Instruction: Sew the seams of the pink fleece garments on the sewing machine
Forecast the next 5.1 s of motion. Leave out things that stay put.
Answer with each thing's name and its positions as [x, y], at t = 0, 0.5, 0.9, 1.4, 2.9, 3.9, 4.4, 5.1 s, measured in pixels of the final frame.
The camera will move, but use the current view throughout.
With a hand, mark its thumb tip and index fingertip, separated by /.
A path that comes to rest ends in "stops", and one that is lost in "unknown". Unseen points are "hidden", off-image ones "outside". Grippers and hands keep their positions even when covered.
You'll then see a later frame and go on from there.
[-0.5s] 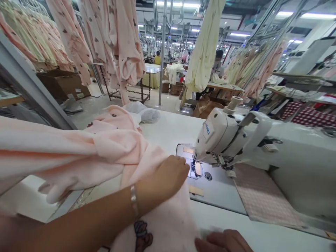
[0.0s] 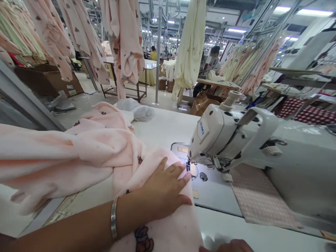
pink fleece garment with bear print: [123, 165] [130, 161] [130, 165] [127, 157] [108, 172] [6, 229] hidden [100, 175]
left hand: [193, 200]/[191, 175] [195, 194]/[189, 192] outside/[200, 232] [195, 244]/[195, 207] [175, 210]/[174, 206] unknown

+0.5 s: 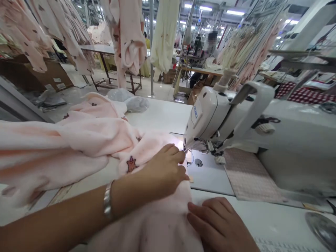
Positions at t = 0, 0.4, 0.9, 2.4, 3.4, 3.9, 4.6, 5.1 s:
pink fleece garment with bear print: [123, 150] [125, 155] [120, 147] [101, 163] outside hidden [93, 165] [101, 162]
left hand: [190, 179]/[184, 177] outside/[195, 211] [189, 222]/[190, 190] [170, 193]/[169, 190] unknown
right hand: [199, 224]/[190, 219] [211, 246]/[197, 239] [203, 232]/[191, 224] outside/[204, 249] unknown

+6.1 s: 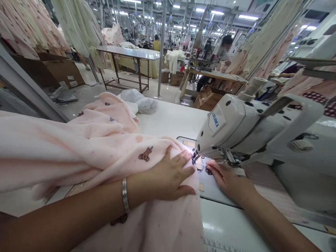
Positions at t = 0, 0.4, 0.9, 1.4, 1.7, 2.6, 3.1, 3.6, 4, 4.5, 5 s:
pink fleece garment with bear print: [123, 154] [127, 156] [132, 149] [130, 148] [127, 149] [118, 143] [124, 142] [123, 134] [125, 140] [122, 142] [123, 136]
left hand: [196, 192]/[195, 171] [190, 187]/[194, 183] [190, 169]/[191, 168] [188, 159]/[189, 163] [188, 159]/[192, 154] [183, 198]/[179, 203] [182, 205]/[183, 205] [188, 146]/[191, 139] [187, 178]/[192, 178] [185, 182]/[185, 183] [190, 171]/[194, 152]
right hand: [212, 168]/[209, 166] [199, 231]/[190, 222] [197, 203]/[189, 195] [196, 197]/[188, 188] [189, 219]/[183, 195] [193, 225]/[186, 213] [207, 177]/[210, 184] [205, 175]/[201, 165] [194, 185]/[191, 186] [194, 191]/[190, 189] [198, 181]/[193, 181]

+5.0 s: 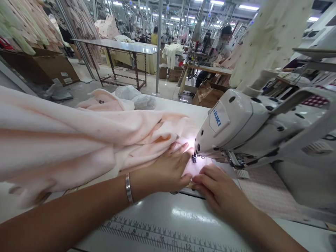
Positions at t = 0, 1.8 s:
left hand: [190, 171]/[193, 152] [181, 173]/[181, 170]
right hand: [198, 182]/[193, 182] [213, 169]/[208, 167]

